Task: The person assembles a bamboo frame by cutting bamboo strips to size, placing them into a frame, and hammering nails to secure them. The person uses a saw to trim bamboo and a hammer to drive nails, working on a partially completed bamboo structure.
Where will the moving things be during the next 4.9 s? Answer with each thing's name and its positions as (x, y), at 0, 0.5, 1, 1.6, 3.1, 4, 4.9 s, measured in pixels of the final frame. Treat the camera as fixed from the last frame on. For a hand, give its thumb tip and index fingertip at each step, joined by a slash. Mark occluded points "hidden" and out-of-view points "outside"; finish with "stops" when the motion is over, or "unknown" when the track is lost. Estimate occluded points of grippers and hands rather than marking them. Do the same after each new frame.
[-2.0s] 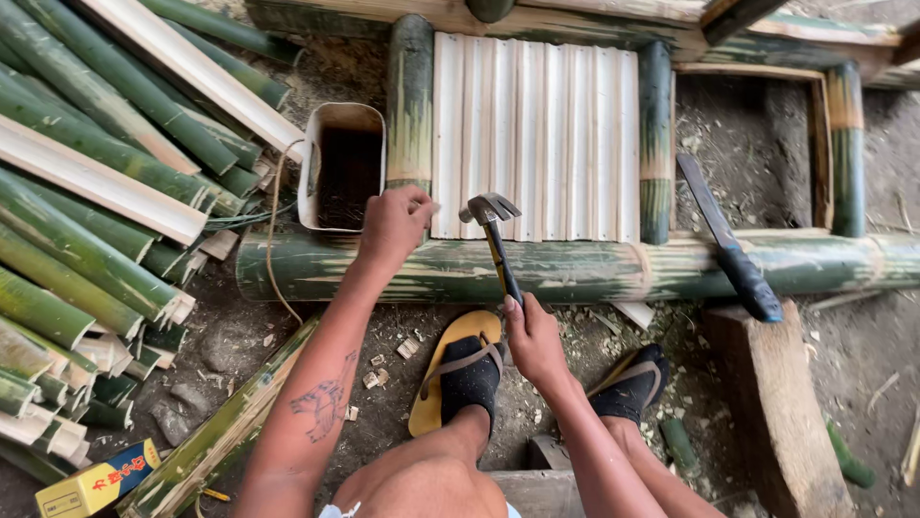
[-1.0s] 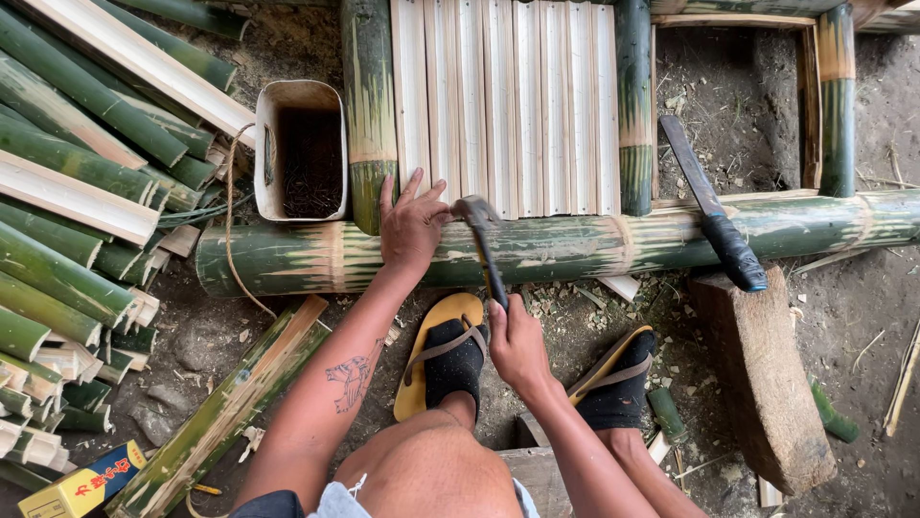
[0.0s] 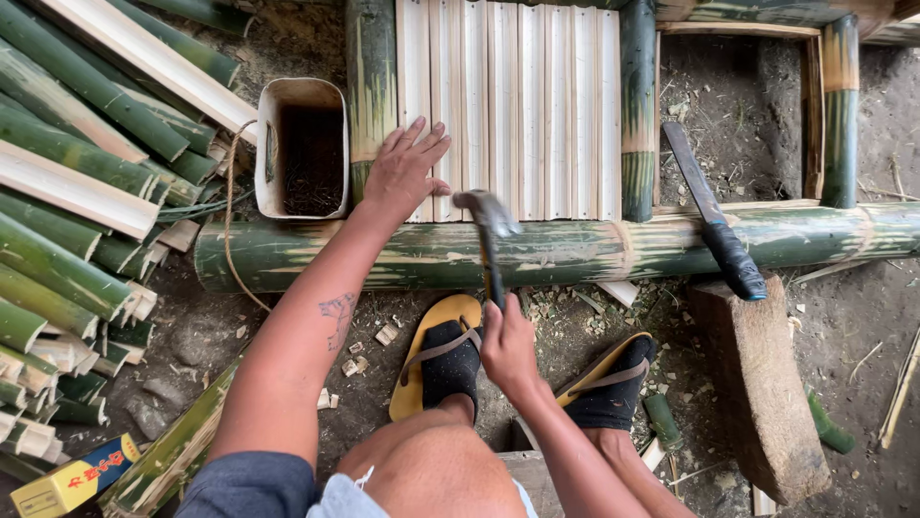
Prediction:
claw hammer with yellow and black handle: (490, 256) (480, 256) (479, 259) (565, 257) (432, 89) stops
split green bamboo strip: (65, 187) (65, 187) (65, 187) (65, 187) (65, 187) (424, 84) (520, 210)
left hand: (450, 194)/(449, 139) (448, 189)/(450, 137) (452, 192)/(451, 141) (449, 202)/(449, 157) (158, 202)/(122, 191) (248, 243)/(256, 221) (440, 213)/(443, 197)
right hand: (489, 299)/(492, 313) (488, 297)/(492, 305) (491, 304)/(502, 306) (570, 297)/(584, 296) (347, 210)/(369, 166) (436, 167)/(439, 145) (590, 198)/(623, 178)

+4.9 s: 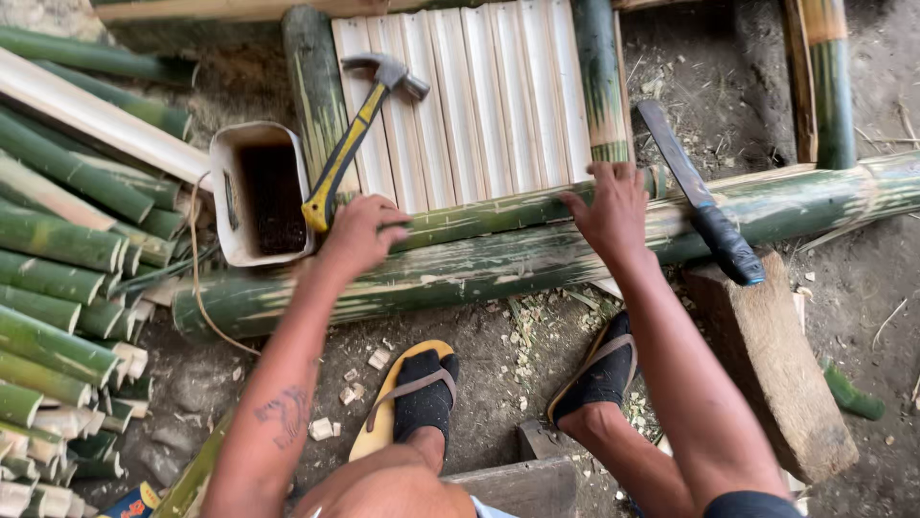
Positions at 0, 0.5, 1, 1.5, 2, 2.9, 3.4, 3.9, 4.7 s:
machete with black wrapped handle: (697, 197) (697, 197) (697, 197) (697, 197) (697, 197) (697, 197) (813, 251) (796, 303) (812, 319)
split green bamboo strip: (510, 213) (510, 228) (506, 221) (432, 232) (432, 233) (434, 224) (601, 232) (640, 313) (602, 321)
left hand: (406, 238)/(409, 221) (403, 228)/(398, 221) (499, 189)/(498, 188) (581, 203)/(571, 191) (584, 216)/(577, 183) (608, 214)/(567, 188) (709, 269)/(658, 275) (729, 328)/(686, 339) (674, 347)/(672, 340)
right hand: (560, 199)/(593, 174) (543, 220)/(561, 200) (643, 205)/(653, 192) (627, 193)/(640, 170) (622, 176)/(635, 176) (659, 175)/(668, 176) (766, 307)/(768, 311) (738, 361)/(754, 359) (747, 373)/(753, 375)

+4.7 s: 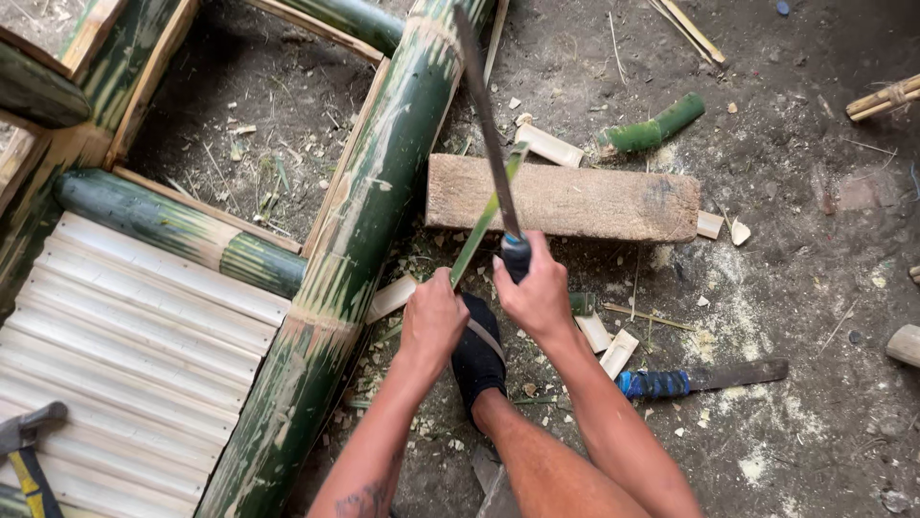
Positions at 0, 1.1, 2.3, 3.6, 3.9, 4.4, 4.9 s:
machete with black wrapped handle: (492, 144) (519, 155) (457, 155) (412, 226) stops
split green bamboo strip: (474, 240) (483, 242) (444, 251) (211, 425) (224, 437) (215, 444) (223, 458)
left hand: (449, 294)/(446, 285) (454, 291)/(444, 268) (443, 276)/(443, 275) (218, 437)/(194, 425) (234, 442)/(207, 435) (224, 474)/(197, 465) outside
right hand: (497, 259)/(510, 246) (502, 267)/(517, 245) (470, 259)/(482, 242) (272, 324)/(248, 314) (268, 332)/(244, 322) (265, 301)/(252, 298) (160, 486)/(135, 474)

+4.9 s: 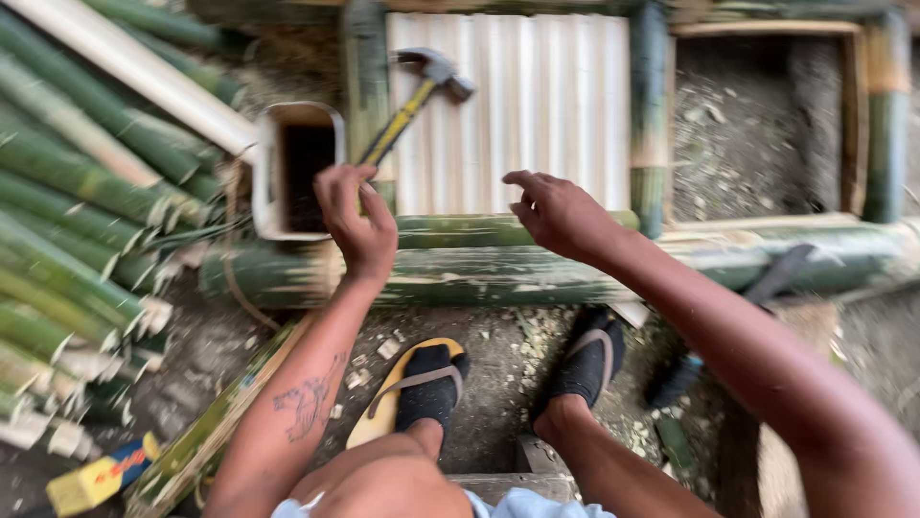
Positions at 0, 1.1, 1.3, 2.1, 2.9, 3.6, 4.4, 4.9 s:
claw hammer with yellow and black handle: (405, 115) (526, 211) (576, 196) (658, 265) (673, 268) (669, 264) (657, 277) (655, 255)
split green bamboo strip: (496, 230) (496, 230) (496, 230) (487, 225) (481, 224) stops
left hand: (363, 192)/(368, 177) (323, 184)/(313, 187) (375, 169)/(387, 166) (610, 191)/(612, 183) (626, 211)/(622, 206) (606, 226)/(609, 193) stops
right hand: (516, 204)/(507, 176) (540, 258)/(537, 202) (589, 261)/(594, 204) (665, 304)/(662, 314) (667, 301)/(668, 305) (668, 308)/(667, 314) (662, 302)/(667, 288) (652, 292)/(655, 302)

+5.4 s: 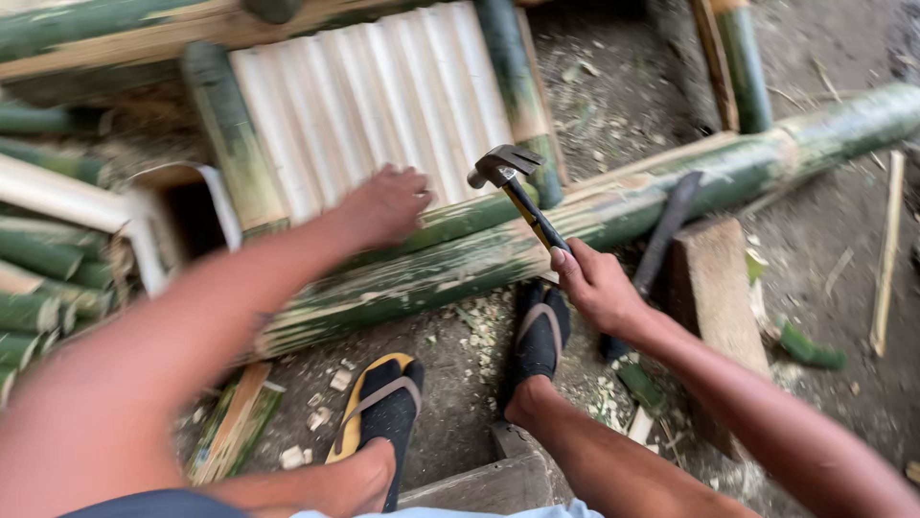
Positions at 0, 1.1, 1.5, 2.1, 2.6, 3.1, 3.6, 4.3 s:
claw hammer with yellow and black handle: (533, 219) (369, 300) (383, 303) (386, 301) (371, 292) (354, 286) (366, 286) (352, 263)
left hand: (415, 230)/(422, 205) (209, 244)/(201, 248) (287, 270)/(290, 257) (312, 258)/(318, 258) (309, 262)/(307, 259) (307, 261)/(308, 265) (394, 299)/(358, 260) (375, 302)/(351, 256)
right hand: (558, 252)/(566, 270) (387, 332)/(406, 336) (398, 333)/(420, 333) (401, 331)/(420, 338) (387, 329)/(403, 341) (377, 327)/(394, 337) (383, 335)/(392, 343) (378, 313)/(392, 316)

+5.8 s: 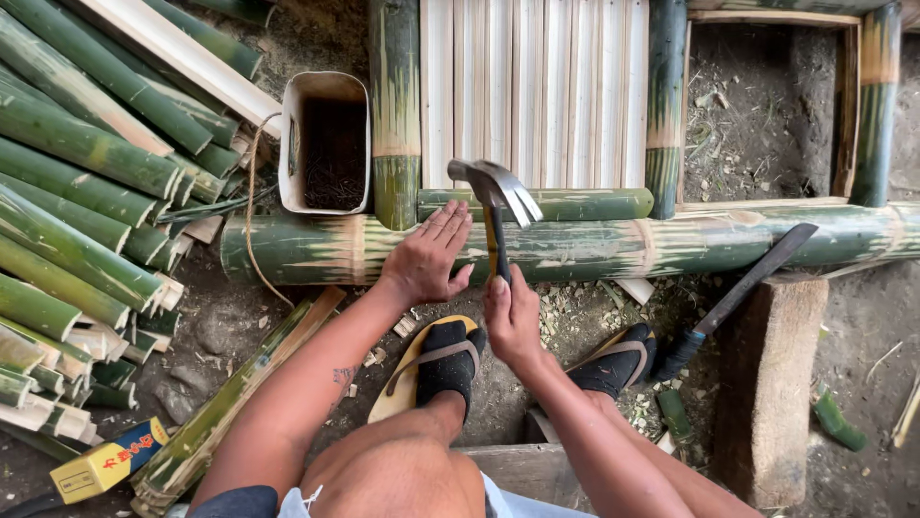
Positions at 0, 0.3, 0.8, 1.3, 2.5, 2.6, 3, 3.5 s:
claw hammer with yellow and black handle: (497, 237) (483, 235) (463, 229) (509, 230) (542, 89) stops
split green bamboo strip: (184, 58) (184, 58) (184, 58) (184, 58) (115, 39) (118, 30) outside (473, 69)
left hand: (468, 262)/(462, 211) (472, 263)/(461, 213) (471, 265)/(460, 208) (454, 235)/(435, 195) (214, 110)/(204, 112) (232, 108)/(213, 126) (181, 75)/(172, 82) (375, 194)/(337, 155)
right hand: (494, 267)/(488, 280) (486, 267)/(489, 272) (474, 270)/(485, 276) (510, 267)/(519, 274) (274, 170)/(264, 151) (266, 173)/(259, 154) (290, 179)/(280, 165) (566, 113)/(572, 62)

